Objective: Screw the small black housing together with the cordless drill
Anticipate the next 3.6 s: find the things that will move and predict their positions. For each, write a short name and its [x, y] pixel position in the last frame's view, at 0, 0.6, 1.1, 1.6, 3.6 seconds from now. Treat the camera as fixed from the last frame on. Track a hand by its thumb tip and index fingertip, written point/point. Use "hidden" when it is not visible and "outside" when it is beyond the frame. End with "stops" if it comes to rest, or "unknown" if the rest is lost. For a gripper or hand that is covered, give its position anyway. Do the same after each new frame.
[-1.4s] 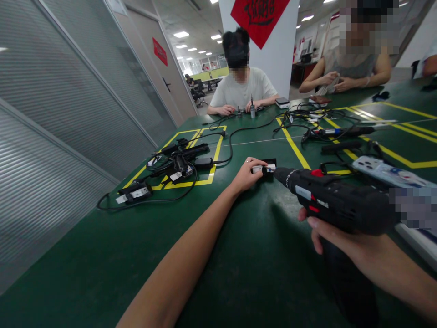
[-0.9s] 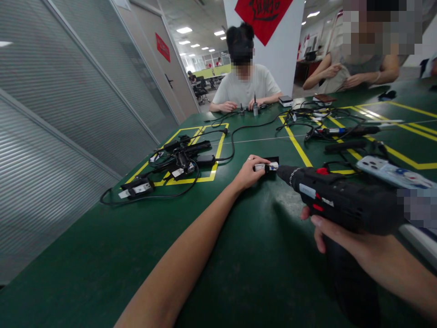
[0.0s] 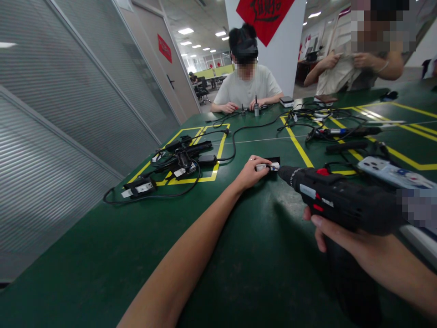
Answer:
right hand: [314, 217]/[314, 233] [313, 217]/[319, 240] [314, 217]/[307, 219] [314, 226]/[320, 243] unknown

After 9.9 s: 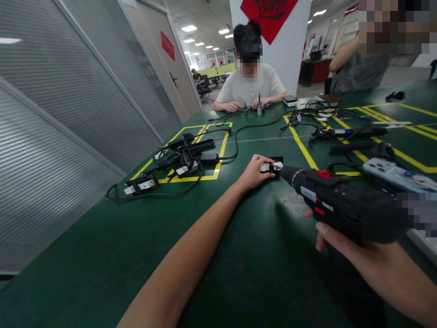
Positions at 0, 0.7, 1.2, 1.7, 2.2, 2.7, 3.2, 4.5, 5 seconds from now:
right hand: [319, 227]/[312, 213] [316, 225]/[320, 238] [319, 226]/[311, 220] [319, 226]/[312, 218] [318, 231]/[321, 250] [316, 226]/[317, 237] [315, 222]/[311, 224] unknown

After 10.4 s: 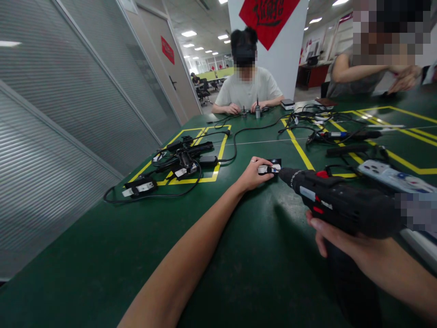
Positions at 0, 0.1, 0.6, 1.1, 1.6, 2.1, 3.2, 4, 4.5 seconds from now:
left hand: [273, 176]/[273, 166] [273, 176]/[273, 166] [272, 176]/[273, 166] [273, 176]/[274, 166] [273, 173]/[274, 166] [269, 171]/[274, 165] stops
right hand: [313, 221]/[326, 250] [315, 223]/[328, 253] [314, 225]/[329, 253] [313, 223]/[329, 252] [312, 219]/[306, 223] [314, 220]/[312, 235] [314, 222]/[328, 251] stops

